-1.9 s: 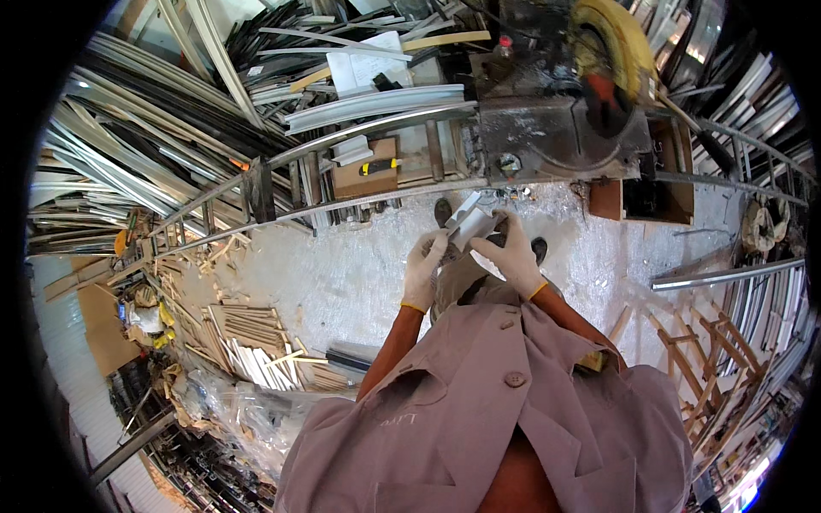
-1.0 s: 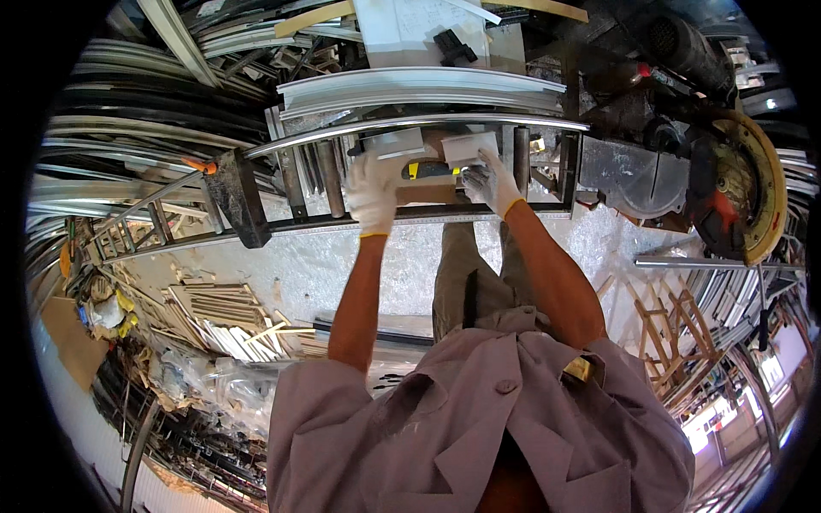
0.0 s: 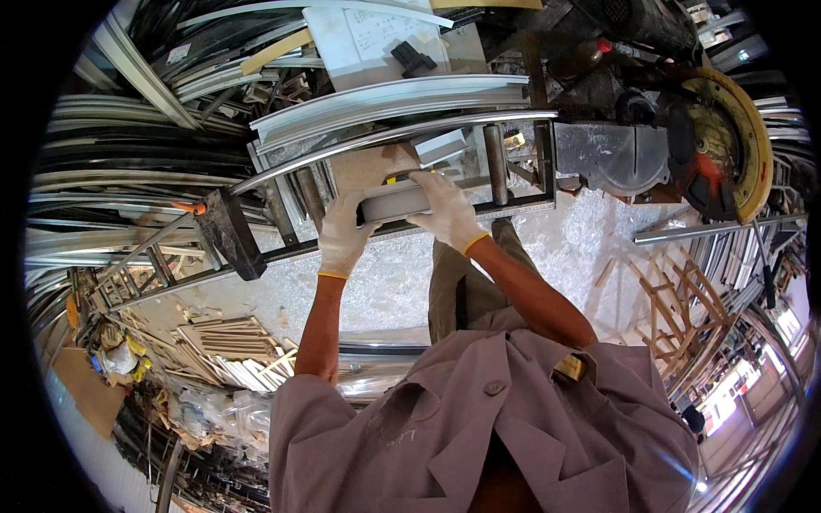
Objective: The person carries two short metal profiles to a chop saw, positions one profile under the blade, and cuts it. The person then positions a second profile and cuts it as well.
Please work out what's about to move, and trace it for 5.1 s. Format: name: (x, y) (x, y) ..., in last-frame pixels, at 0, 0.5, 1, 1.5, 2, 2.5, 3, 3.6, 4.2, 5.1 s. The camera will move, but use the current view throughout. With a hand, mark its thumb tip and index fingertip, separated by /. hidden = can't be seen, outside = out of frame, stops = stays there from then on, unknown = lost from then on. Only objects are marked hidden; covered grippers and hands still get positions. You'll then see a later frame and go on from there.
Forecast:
longer silver metal profile: (395, 201) (414, 198) (457, 204) (437, 199) (413, 196) (399, 195) (450, 191) (572, 206) (610, 139) (618, 131)
small black block: (363, 212) (367, 208) (341, 197) (367, 174) stops
left hand: (377, 226)/(363, 195) (380, 224)/(370, 192) (339, 210)/(335, 185) (369, 187)/(350, 163) (403, 236)/(370, 173) (376, 204)/(380, 178) (417, 204)/(396, 163) (555, 209)/(554, 200) (599, 145)/(599, 139) (611, 137)/(607, 125)
right hand: (408, 220)/(414, 175) (432, 211)/(437, 177) (470, 219)/(482, 185) (460, 209)/(468, 179) (434, 225)/(448, 180) (436, 237)/(446, 183) (480, 217)/(483, 182) (583, 242)/(594, 216) (589, 307)/(586, 300) (576, 311)/(574, 303)

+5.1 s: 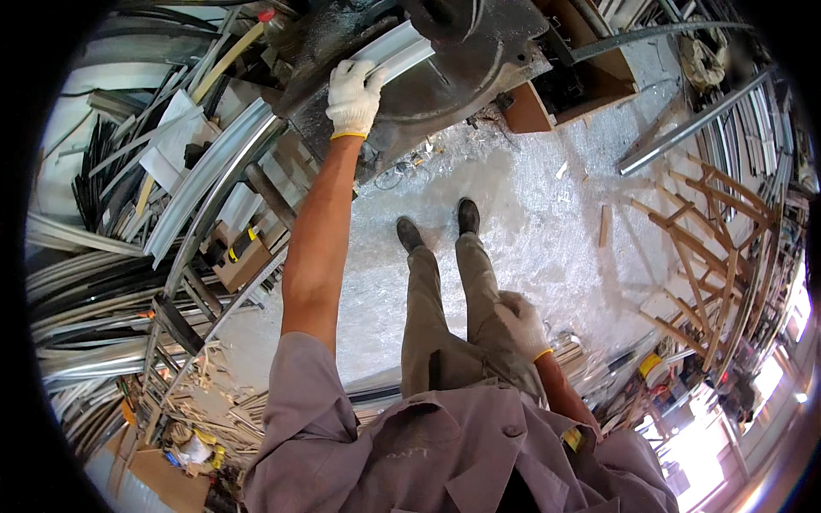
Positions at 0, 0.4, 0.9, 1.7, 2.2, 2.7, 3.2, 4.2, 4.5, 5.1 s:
yellow chop saw head with lever handle: outside outside outside outside outside outside outside outside (482, 0) outside
left hand: (384, 70)/(371, 63) (386, 71)/(376, 67) (387, 73)/(371, 70) (393, 62)/(375, 61) (383, 67)/(366, 65) (370, 75)/(355, 72) (375, 68)/(360, 65) (382, 65)/(362, 63) (380, 68)/(360, 66) (381, 70)/(364, 69)
right hand: (500, 308)/(502, 295) (694, 155)/(687, 127) (714, 44)/(683, 14) (697, 77)/(668, 43) (685, 83)/(657, 43) (660, 104)/(639, 63) (664, 114)/(649, 71) (657, 120)/(653, 69) (645, 138)/(634, 83) (635, 145)/(624, 94)

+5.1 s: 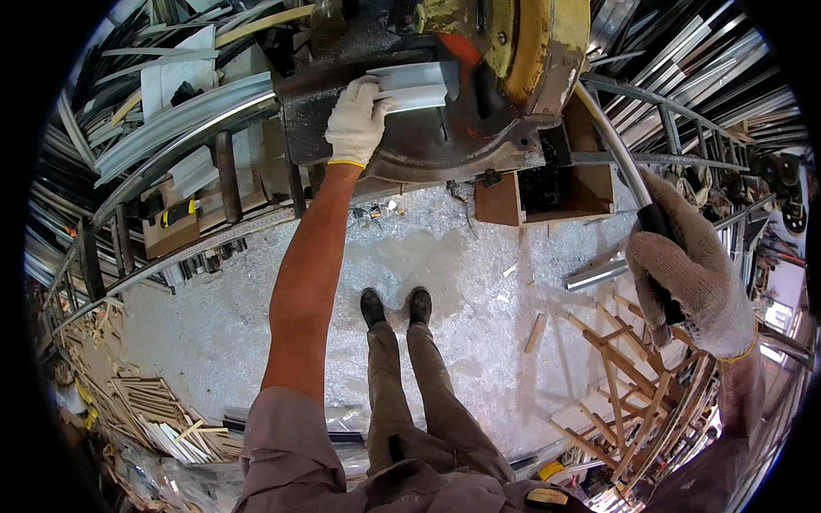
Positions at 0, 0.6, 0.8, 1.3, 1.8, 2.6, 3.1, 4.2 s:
yellow chop saw head with lever handle: (529, 49) (530, 55) (531, 57) (530, 64) stops
right hand: (637, 239)/(630, 193) (641, 241)/(641, 181) (636, 244)/(634, 185) (633, 246)/(632, 187) (634, 244)/(631, 187) (630, 247)/(630, 187) (618, 248)/(615, 205) (609, 250)/(603, 224)

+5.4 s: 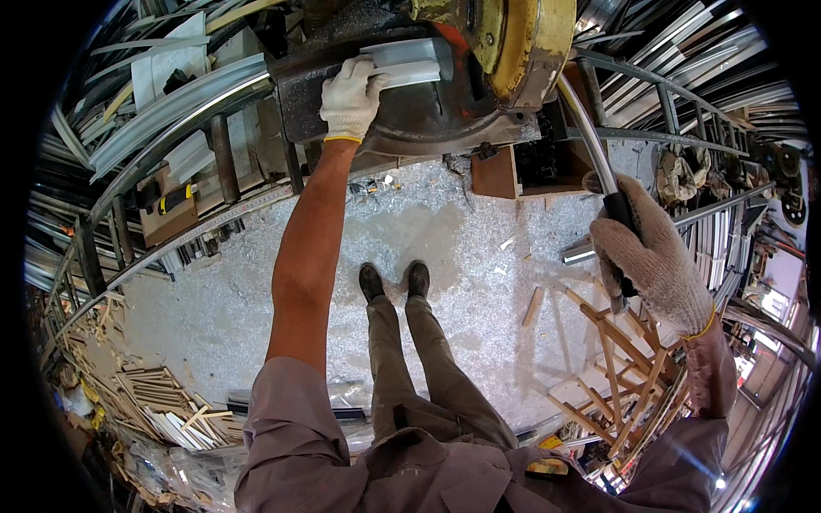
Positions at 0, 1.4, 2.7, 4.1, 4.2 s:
yellow chop saw head with lever handle: (520, 49) (513, 28) (514, 42) stops
right hand: (595, 225)/(593, 194) (583, 226)/(583, 205) (575, 227)/(577, 209) (570, 227)/(571, 209) (570, 228)/(569, 204)

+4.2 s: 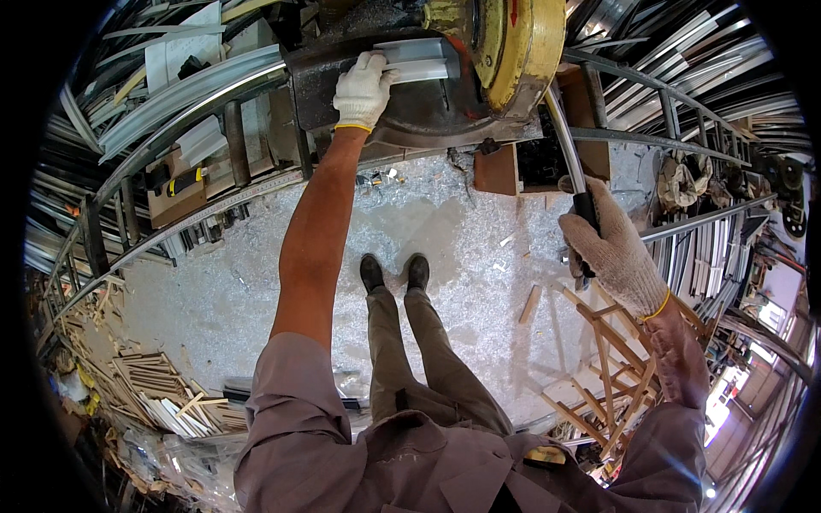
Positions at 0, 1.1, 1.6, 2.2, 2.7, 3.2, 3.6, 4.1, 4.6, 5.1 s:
right hand: (563, 217)/(564, 197) (560, 217)/(562, 203) (562, 217)/(561, 199) (559, 217)/(560, 199) (560, 220)/(559, 199) (557, 219)/(560, 206) stops

